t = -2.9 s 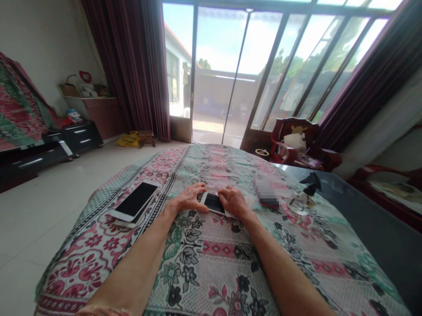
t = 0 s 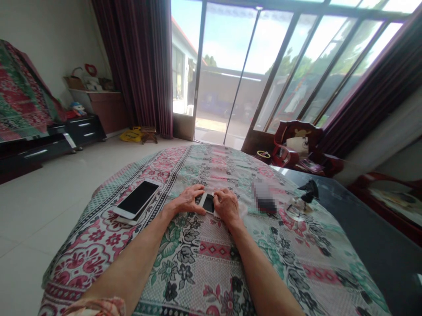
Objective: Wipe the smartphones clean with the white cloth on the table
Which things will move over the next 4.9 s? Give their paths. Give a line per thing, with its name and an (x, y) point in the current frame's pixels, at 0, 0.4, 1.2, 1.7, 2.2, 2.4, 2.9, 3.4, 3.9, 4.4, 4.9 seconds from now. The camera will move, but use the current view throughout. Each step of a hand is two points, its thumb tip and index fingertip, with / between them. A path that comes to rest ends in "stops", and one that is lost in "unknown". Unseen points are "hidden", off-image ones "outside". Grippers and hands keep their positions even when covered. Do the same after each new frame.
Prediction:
white cloth: (241, 209) (236, 207) (252, 218) (256, 221) (256, 221) (256, 220) (253, 218) (233, 210) stops
right hand: (216, 195)/(214, 195) (210, 194)/(208, 196) (227, 200)/(223, 200) (235, 201)/(231, 202) (235, 201)/(231, 202) (235, 202)/(231, 202) (228, 200)/(224, 201) (209, 195)/(207, 199) (209, 196)/(206, 197) (207, 198)/(203, 199) (206, 201)/(202, 202)

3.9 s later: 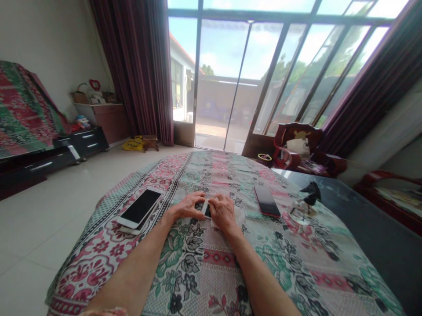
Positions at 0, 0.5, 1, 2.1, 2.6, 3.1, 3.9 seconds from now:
white smartphone: (208, 210) (207, 209) (207, 210) (227, 213) (226, 212) stops
right hand: (210, 203)/(208, 203) (209, 204)/(206, 205) (208, 208)/(204, 209) (208, 209)/(204, 209) (207, 210)/(203, 210) (205, 212)/(202, 214) (205, 212)/(202, 213)

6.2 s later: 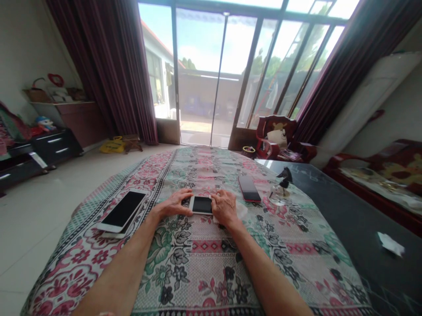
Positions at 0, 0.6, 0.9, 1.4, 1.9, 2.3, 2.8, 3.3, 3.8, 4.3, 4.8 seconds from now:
white cloth: (240, 210) (229, 211) (226, 212) (252, 219) (252, 220) (234, 220) (229, 219) (227, 217) (244, 222) (255, 223) (237, 219)
right hand: (213, 199)/(210, 198) (201, 207)/(199, 203) (196, 209)/(194, 207) (225, 205)/(221, 201) (223, 209)/(220, 203) (206, 219)/(202, 211) (197, 220)/(193, 213) (226, 221)/(219, 213) (225, 205)/(221, 201) (229, 215)/(222, 205) (236, 204)/(228, 202)

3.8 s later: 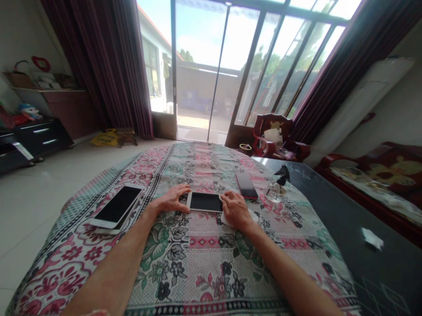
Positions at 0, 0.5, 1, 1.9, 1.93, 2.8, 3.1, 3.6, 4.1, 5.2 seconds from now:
white cloth: (241, 219) (253, 219) (235, 215) (224, 213) (224, 213) (226, 213) (226, 213) (227, 211) (230, 218) (213, 211)
right hand: (223, 202)/(219, 198) (227, 211)/(220, 201) (235, 200)/(226, 198) (227, 206)/(218, 201) (227, 206)/(217, 201) (226, 207)/(217, 203) (225, 204)/(216, 198) (226, 204)/(216, 198) (229, 212)/(218, 207) (216, 205)/(209, 199)

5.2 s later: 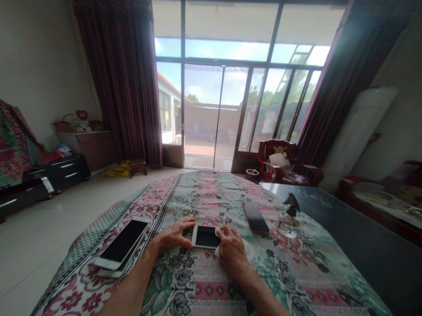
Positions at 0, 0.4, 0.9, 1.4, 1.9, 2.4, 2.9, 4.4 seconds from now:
white cloth: (220, 248) (229, 244) (241, 247) (230, 245) (208, 251) (203, 248) (206, 247) (224, 253)
right hand: (222, 240)/(215, 233) (205, 238)/(201, 232) (218, 234)/(213, 231) (206, 236)/(201, 232) (209, 235)/(204, 234) (201, 237)/(197, 236) (203, 233)/(199, 232) (227, 238)/(221, 237)

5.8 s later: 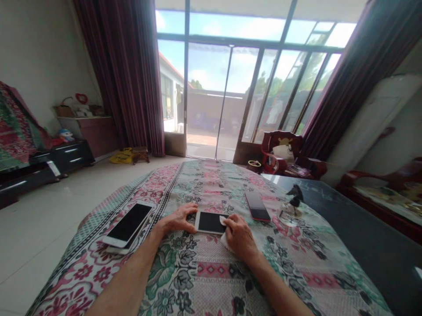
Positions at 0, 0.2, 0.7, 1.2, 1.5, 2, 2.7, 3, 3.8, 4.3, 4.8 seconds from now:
white smartphone: (212, 223) (213, 223) (207, 222) (219, 220) (212, 220) (214, 223) (208, 222) (209, 222) (204, 211) stops
white cloth: (226, 238) (227, 235) (213, 229) (223, 230) (212, 241) (231, 234) (228, 236) (229, 236) (227, 233) (224, 233) (223, 235)
left hand: (194, 234)/(200, 214) (194, 233)/(200, 214) (194, 233)/(199, 214) (194, 232)/(199, 213) (194, 233)/(200, 214) (198, 234)/(205, 210) (203, 236)/(209, 213) (211, 236)/(215, 215) (206, 224)/(210, 200) stops
right hand: (228, 226)/(222, 224) (232, 223)/(225, 222) (216, 219)/(211, 217) (201, 222)/(196, 222) (214, 231)/(206, 229) (236, 222)/(229, 219) (232, 221)/(226, 219) (231, 221)/(225, 220) (231, 222)/(225, 220) (226, 216)/(220, 212) (226, 219)/(219, 214)

